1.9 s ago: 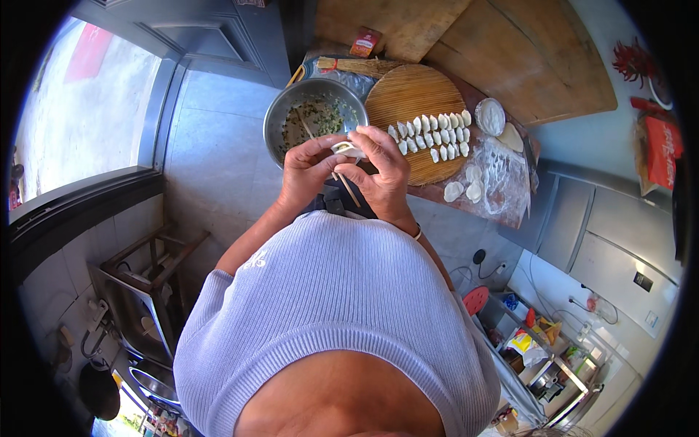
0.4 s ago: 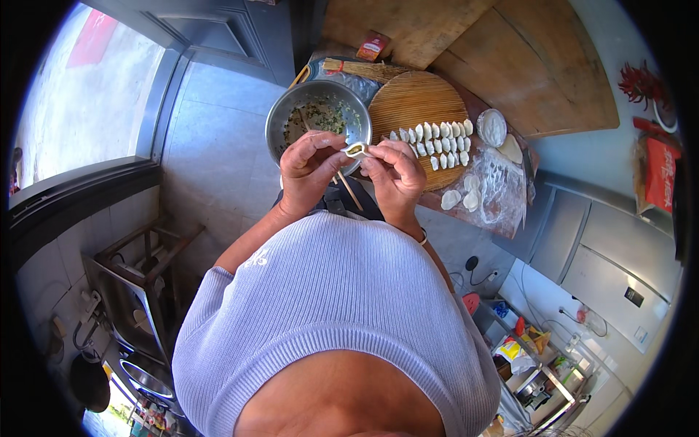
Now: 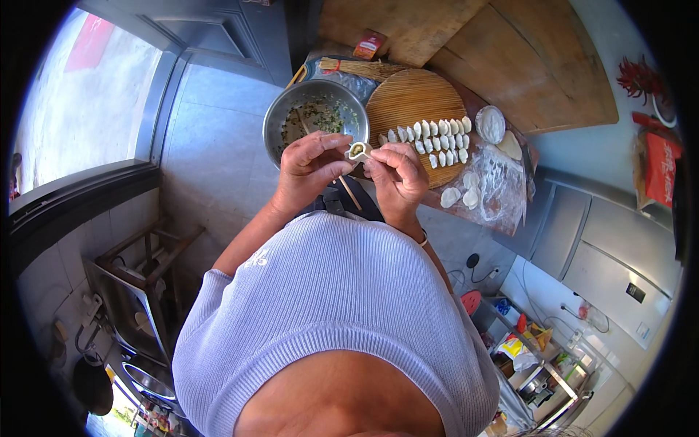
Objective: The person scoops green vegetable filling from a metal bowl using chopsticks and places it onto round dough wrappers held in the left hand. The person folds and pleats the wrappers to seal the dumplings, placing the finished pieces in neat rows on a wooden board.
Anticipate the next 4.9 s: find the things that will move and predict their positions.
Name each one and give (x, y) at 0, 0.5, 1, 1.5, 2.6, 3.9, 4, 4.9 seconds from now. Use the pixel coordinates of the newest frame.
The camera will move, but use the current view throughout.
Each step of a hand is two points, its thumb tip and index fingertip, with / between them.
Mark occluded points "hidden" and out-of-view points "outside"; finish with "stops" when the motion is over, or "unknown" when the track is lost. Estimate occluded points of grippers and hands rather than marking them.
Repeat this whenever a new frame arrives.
white pleated dumpling: (357, 151) (356, 151) (364, 158) (363, 149) (422, 168) (422, 162) stops
left hand: (349, 165)/(349, 144) (352, 164)/(348, 152) (359, 167)/(359, 151) (356, 157)/(358, 135) (358, 180)/(368, 155) (362, 184)/(367, 167) stops
right hand: (366, 160)/(376, 153) (362, 163)/(370, 155) (364, 163)/(371, 155) (369, 155)/(373, 139) (420, 169)/(419, 168) (437, 197)/(444, 202) (437, 198)/(443, 203) (442, 201)/(445, 203)

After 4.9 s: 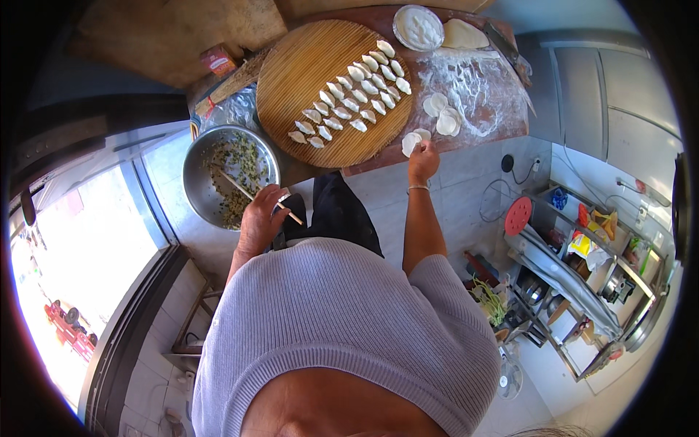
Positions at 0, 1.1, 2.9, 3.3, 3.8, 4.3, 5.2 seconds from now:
round dough wrapper / dumpling: (412, 143) (409, 142) (405, 148) (417, 145) (228, 200) (195, 232) (192, 246)
pair of wooden chopsticks: (260, 198) (260, 198) (260, 198) (260, 198) (260, 198) (266, 193) (252, 181)
left hand: (286, 212)/(284, 192) (288, 212)/(285, 192) (287, 213)/(285, 193) (288, 212)/(285, 193) (227, 191)/(246, 179) (203, 218)/(208, 209) (200, 231)/(204, 223)
right hand: (417, 144)/(422, 143) (406, 149)/(415, 136) (407, 153)/(410, 153) (423, 140)/(429, 138) (266, 211)/(258, 198) (287, 215)/(267, 203) (254, 189)/(256, 186)

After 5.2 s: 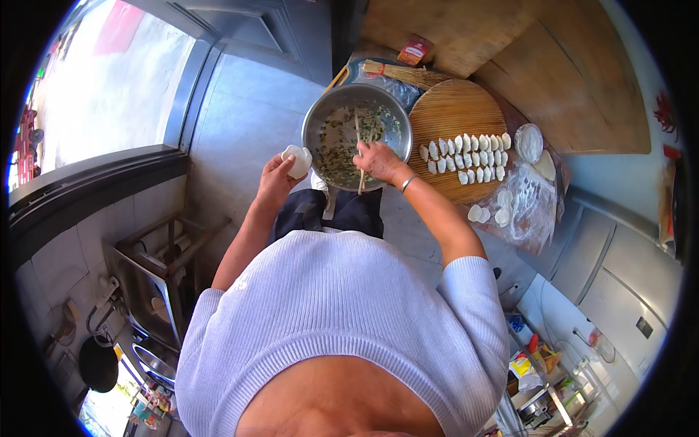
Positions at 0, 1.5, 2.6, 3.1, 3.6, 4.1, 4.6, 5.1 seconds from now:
round dough wrapper / dumpling: (296, 162) (294, 162) (298, 165) (290, 166) (296, 168) (328, 157) (306, 160) (297, 164)
pair of wooden chopsticks: (360, 154) (372, 166) (381, 168) (373, 166) (376, 167) (376, 197) (380, 173) (377, 166)
left hand: (291, 156)/(297, 153) (289, 162)/(294, 152) (292, 160)/(298, 154) (286, 163)/(292, 154) (292, 165)/(299, 156) (325, 165)/(334, 146) (304, 169)/(309, 148) (295, 172)/(299, 152)
right hand: (361, 162)/(364, 161) (364, 161)/(363, 162) (380, 160)/(376, 161) (372, 157)/(368, 159) (388, 158)/(381, 162) (375, 197)/(379, 189) (377, 165)/(376, 165) (381, 156)/(375, 160)

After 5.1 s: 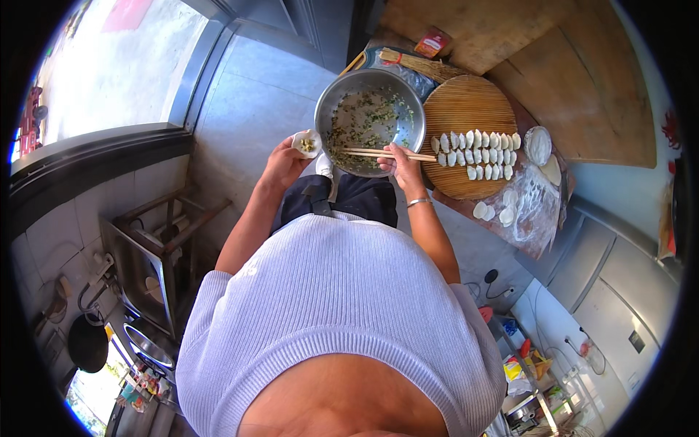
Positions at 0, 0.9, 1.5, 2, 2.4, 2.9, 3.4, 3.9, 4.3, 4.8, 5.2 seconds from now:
round dough wrapper / dumpling: (307, 144) (309, 147) (311, 150) (332, 141) (345, 133) (346, 135) (348, 144) (345, 135) (355, 149) (381, 144) (358, 143)
pair of wooden chopsticks: (388, 154) (393, 156) (383, 147) (400, 159) (399, 199) (387, 186) (410, 173) (389, 170) (378, 183) stops
left hand: (304, 152)/(311, 132) (307, 155)/(313, 136) (309, 157)/(315, 140) (330, 148)/(337, 129) (339, 144)/(350, 120) (335, 143)/(351, 120) (316, 115)/(355, 131) (335, 133)/(352, 127) (357, 156)/(364, 139) (389, 158)/(391, 122) (365, 153)/(361, 113)
right hand: (393, 144)/(386, 148) (403, 147)/(395, 149) (386, 136)/(381, 140) (414, 153)/(405, 154) (412, 173)/(411, 171) (440, 171)/(433, 175) (461, 160)/(443, 165) (393, 162)/(396, 159) (388, 177)/(385, 168) (379, 169)/(397, 143) (363, 170)/(381, 141)

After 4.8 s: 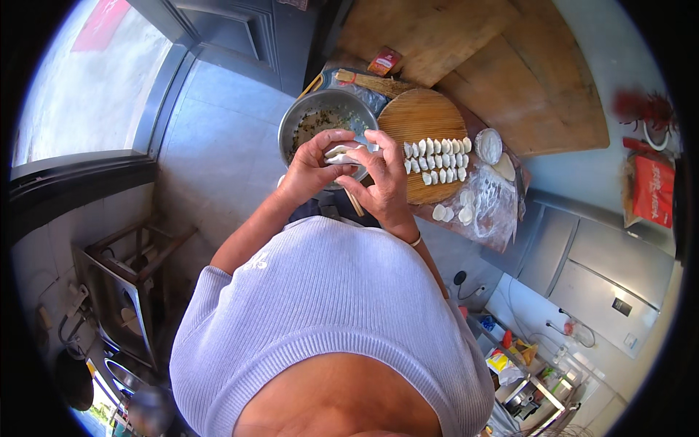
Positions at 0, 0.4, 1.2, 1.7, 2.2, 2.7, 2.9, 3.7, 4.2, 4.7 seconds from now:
round dough wrapper / dumpling: (343, 154) (323, 155) (327, 164) (332, 163) (348, 155) (345, 146) (349, 147) (363, 156) (367, 164) (366, 164)
left hand: (350, 166)/(351, 134) (329, 165)/(324, 129) (333, 174)/(330, 155) (342, 173)/(330, 132) (345, 170)/(346, 143) (336, 157)/(331, 140) (340, 159)/(334, 142) (347, 161)/(355, 149) (348, 166)/(352, 159) (356, 175)/(359, 151)
right hand: (343, 177)/(357, 151) (328, 179)/(343, 151) (326, 170)/(336, 149) (337, 168)/(342, 153) (359, 155)/(364, 148) (358, 158)/(373, 133) (369, 154)/(382, 137) (370, 170)/(366, 151) (373, 173)/(374, 156) (374, 173)/(378, 160)

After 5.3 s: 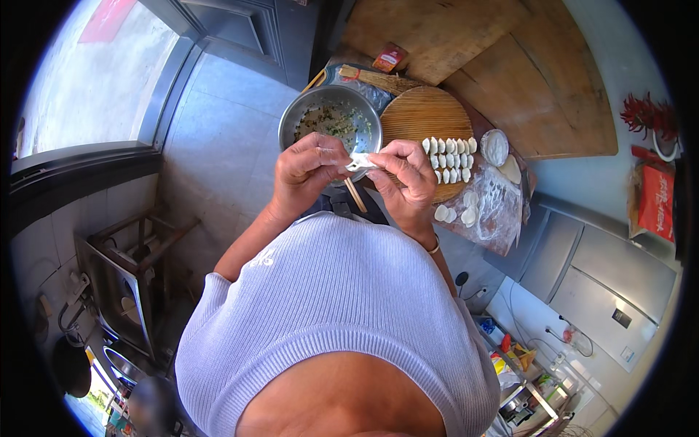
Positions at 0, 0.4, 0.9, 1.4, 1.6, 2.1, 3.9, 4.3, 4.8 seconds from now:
round dough wrapper / dumpling: (360, 163) (368, 165) (369, 166) (375, 167) (370, 167) (365, 161) (408, 181) (408, 181) hidden
round white dough wrapper: (441, 213) (441, 213) (441, 213) (441, 213) (441, 213) (441, 213) (441, 213) (434, 211) (416, 174)
left hand: (347, 171)/(346, 162) (356, 177)/(355, 163) (363, 180)/(364, 164) (368, 176)/(372, 152) (369, 178)/(375, 151) (362, 159)/(365, 149) (382, 168)/(391, 161) (377, 169)/(385, 161) (365, 166)/(365, 165)
right hand: (370, 170)/(375, 155) (376, 173)/(381, 163) (375, 178)/(376, 164) (376, 173)/(385, 156) (375, 174)/(386, 159) (388, 163)/(404, 141) (425, 192)/(430, 195) (428, 214)/(434, 218) (417, 178)/(422, 173)

